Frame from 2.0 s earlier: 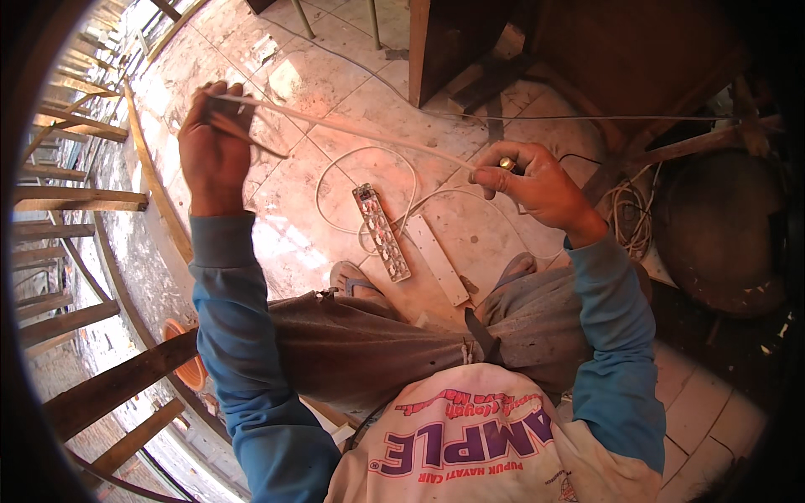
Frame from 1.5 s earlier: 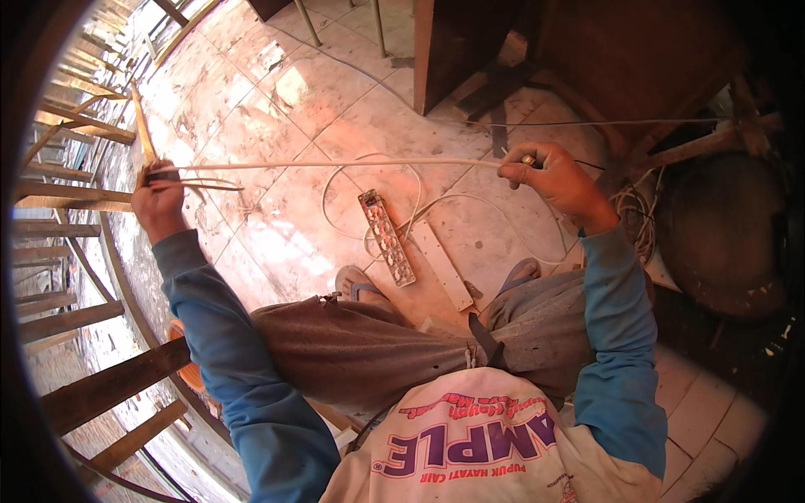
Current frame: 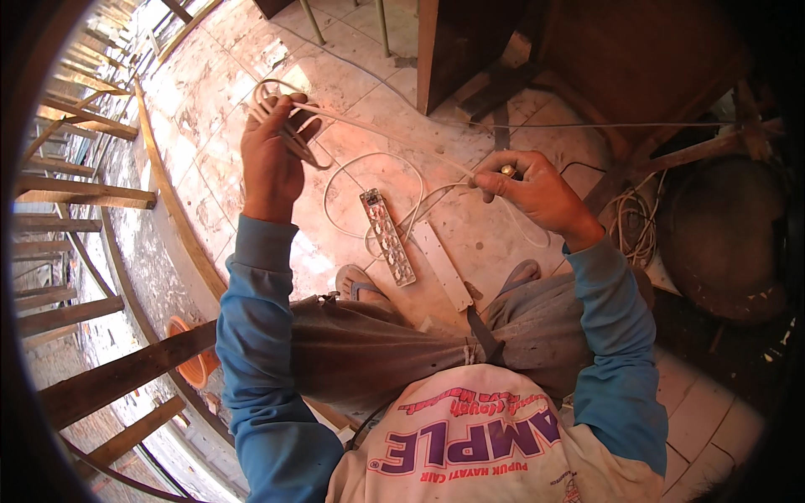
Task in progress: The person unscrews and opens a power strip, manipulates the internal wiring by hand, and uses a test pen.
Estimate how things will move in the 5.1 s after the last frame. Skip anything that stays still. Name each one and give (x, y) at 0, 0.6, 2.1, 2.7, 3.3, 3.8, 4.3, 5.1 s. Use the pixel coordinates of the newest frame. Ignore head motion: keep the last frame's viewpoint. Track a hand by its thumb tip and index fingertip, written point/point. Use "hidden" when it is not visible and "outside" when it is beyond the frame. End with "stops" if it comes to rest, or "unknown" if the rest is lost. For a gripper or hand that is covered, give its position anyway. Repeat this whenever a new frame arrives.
white power strip: (389, 238) (389, 238) (389, 238) (389, 238) (389, 238) (389, 238) (389, 238) (413, 205)
white power cord with plug: (365, 128) (342, 142) (332, 164) (335, 169) (336, 165) (348, 146) (412, 169) (363, 141)
test pen with brass cap: (508, 171) (526, 165) (515, 178) (531, 165) (566, 142) (539, 144) (461, 160) hidden
left hand: (279, 101)/(285, 95) (173, 147)/(180, 138) (157, 167)/(163, 159) (144, 199)/(145, 197) (138, 218)/(140, 214) (167, 168)/(174, 160) (426, 155)/(432, 154) (363, 126)/(352, 123)
right hand: (478, 179)/(478, 187) (498, 175)/(498, 180) (483, 192)/(483, 196) (503, 179)/(502, 179) (534, 153)/(538, 157) (511, 150)/(508, 146) (435, 171)/(438, 167) (429, 239)/(449, 217)

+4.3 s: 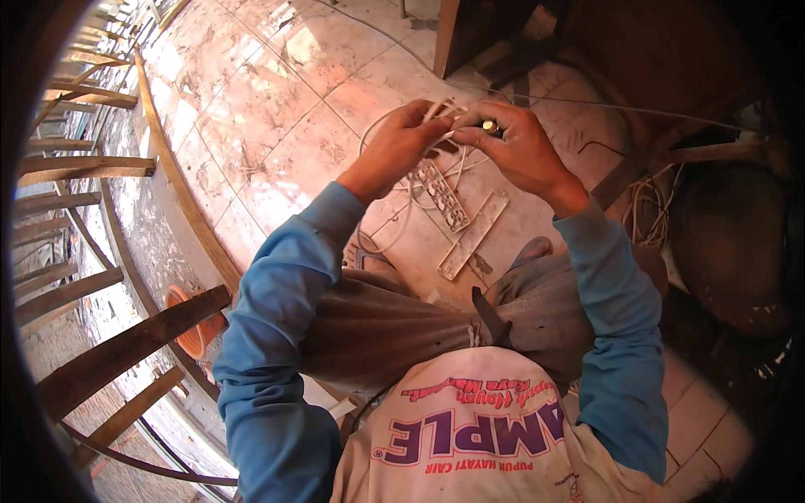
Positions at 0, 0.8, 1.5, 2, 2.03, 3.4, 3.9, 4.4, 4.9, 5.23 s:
white power strip: (443, 196) (427, 171) (472, 165) (584, 70) (578, 72) (666, 61) (728, 83) (730, 92) (735, 102) (748, 125)
white power cord with plug: (434, 132) (379, 99) (331, 108) (344, 117) (336, 119) (451, 121) (407, 120) (356, 117) (311, 139) (291, 150)
test pen with brass cap: (489, 126) hidden hidden (648, 158) (646, 157) (698, 143) hidden hidden hidden hidden
left hand: (450, 118)/(455, 117) (380, 83)/(368, 80) (279, 120)/(268, 125) (291, 168)/(278, 154) (304, 157)/(289, 138) (440, 129)/(453, 150) (399, 127)/(406, 143) (344, 123)/(346, 140) (300, 142)/(303, 148) (279, 155)/(281, 161)
right hand: (460, 135)/(462, 131) (441, 208)/(463, 186) (532, 210)/(525, 167) (610, 181)/(614, 123) (610, 184)/(612, 124) (670, 138)/(673, 106) (722, 127)/(711, 113) (723, 130)/(715, 121) (726, 138)/(718, 132) (732, 142)/(725, 138)

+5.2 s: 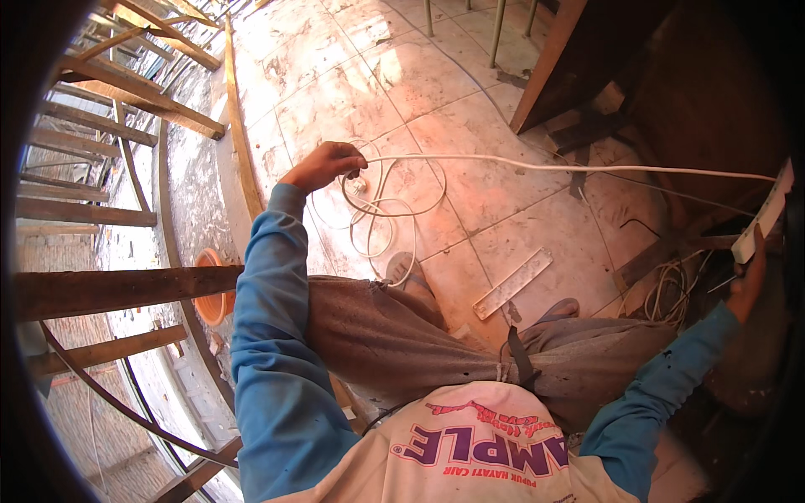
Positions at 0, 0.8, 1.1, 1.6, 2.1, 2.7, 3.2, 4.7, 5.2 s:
white power strip: (770, 211) (763, 194) (752, 175) (553, 152) (486, 225) (496, 296) stops
white power cord with plug: (375, 161) (373, 146) (372, 144) (386, 202) stops
test pen with brass cap: hidden hidden hidden hidden (530, 278) (560, 250) (563, 249) (548, 253) (550, 245)
left hand: (366, 161)/(364, 167) (363, 152)/(371, 146) (358, 156)/(365, 147) (424, 112)/(462, 141) (457, 159)/(492, 171) (496, 222)/(521, 245) (496, 228)/(515, 243) (508, 236)/(518, 238) (511, 232)/(519, 237)
right hand: (755, 229)/(750, 224) (746, 223)/(743, 218) (732, 214)/(736, 209) (582, 232)/(601, 193) (502, 286)/(519, 256) (534, 251)/(534, 249) (539, 247)/(540, 232) (531, 254)/(539, 248) (535, 253)/(541, 244)

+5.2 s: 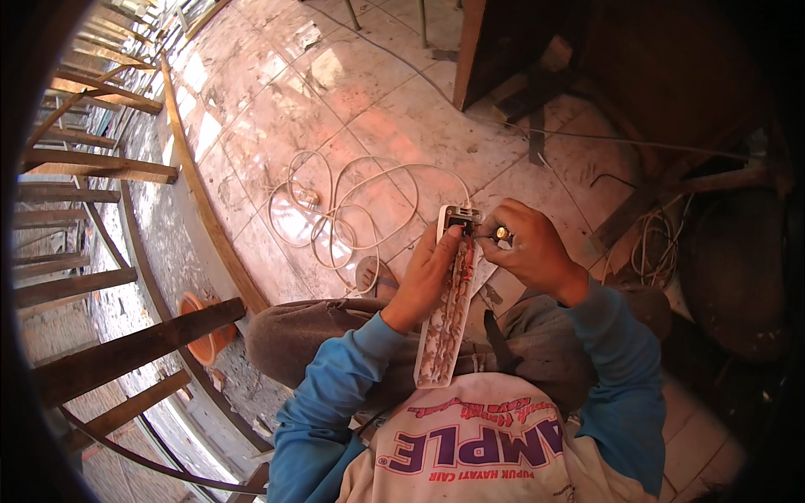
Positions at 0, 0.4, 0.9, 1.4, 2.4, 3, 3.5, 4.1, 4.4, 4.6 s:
white power strip: (449, 297) (448, 299) (453, 294) (458, 290) (452, 296) (459, 284) (458, 277) (454, 285) stops
left hand: (456, 227)/(469, 229) (451, 228)/(463, 228) (434, 231)/(450, 232) (454, 241)/(455, 228) (448, 235)/(458, 233) (439, 236)/(457, 225) (457, 242)/(453, 217) (430, 232)/(448, 226) (425, 228)/(453, 229) (426, 228)/(457, 233)
right hand: (487, 244)/(492, 233) (473, 246)/(482, 233) (469, 238)/(470, 227) (478, 231)/(477, 227) (472, 241)/(481, 234) (477, 234)/(481, 225) (475, 231)/(482, 222) (476, 230)/(477, 213) (472, 234)/(475, 220) (471, 236)/(478, 224)

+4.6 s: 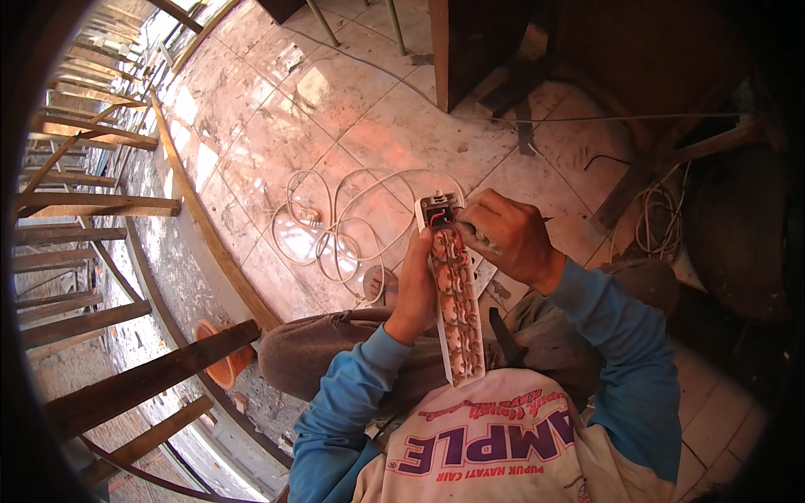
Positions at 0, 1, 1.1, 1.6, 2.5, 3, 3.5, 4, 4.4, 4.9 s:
white power strip: (455, 289) (447, 290) (447, 290) (447, 290) (450, 291) (447, 297) (435, 285) (440, 284) (443, 288) (443, 290)
test pen with brass cap: (483, 236) (489, 216) (491, 217) (488, 218) (496, 220) (487, 223) (492, 222) (487, 238) (483, 219) (486, 220)
left hand: (419, 231)/(451, 233) (428, 234)/(447, 233) (428, 234)/(449, 233) (426, 234)/(446, 231) (426, 231)/(445, 229) (419, 231)/(445, 230) (401, 226)/(431, 217) (420, 231)/(441, 224) (423, 233)/(444, 229) (428, 230)/(450, 225)
right hand: (463, 234)/(468, 221) (466, 227)/(472, 221) (467, 226)/(473, 221) (462, 233)/(472, 216) (468, 236)/(466, 225) (475, 237)/(461, 231) (460, 222)/(453, 209) (461, 231)/(462, 219) (459, 234)/(463, 223) (474, 224)/(478, 215)

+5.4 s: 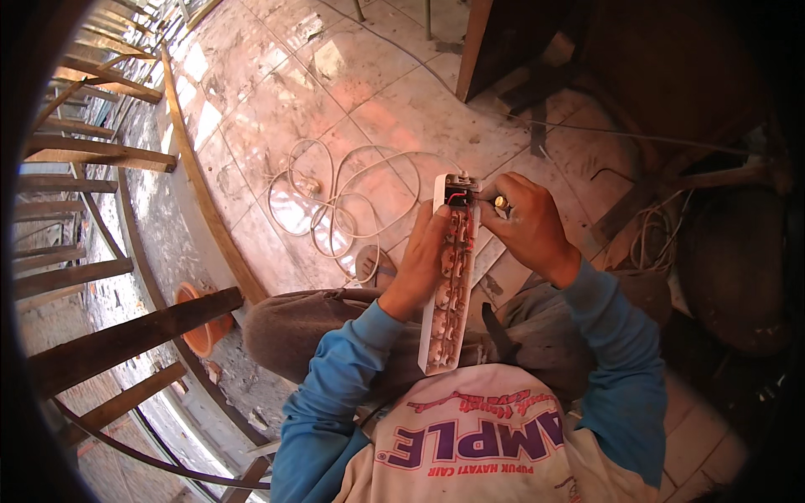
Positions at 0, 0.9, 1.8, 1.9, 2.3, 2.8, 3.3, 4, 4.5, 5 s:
test pen with brass cap: (501, 202) (503, 201) (504, 205) (498, 207) (497, 208) (487, 222) (495, 206) (490, 217) (508, 194) (523, 188)
left hand: (442, 211)/(461, 210) (434, 207)/(458, 209) (441, 209)/(460, 207) (440, 212)/(458, 209) (442, 214)/(463, 213) (456, 227)/(461, 214) (452, 223)/(460, 207) (457, 240)/(455, 214) (420, 206)/(443, 206) (433, 210)/(454, 213)
right hand: (486, 210)/(491, 201) (488, 216)/(489, 206) (489, 217)/(489, 201) (482, 219)/(483, 203) (475, 215)/(481, 208) (476, 222)/(487, 213) (481, 210)/(489, 201) (477, 215)/(486, 205) (484, 198)/(482, 193) (495, 189)/(490, 193)

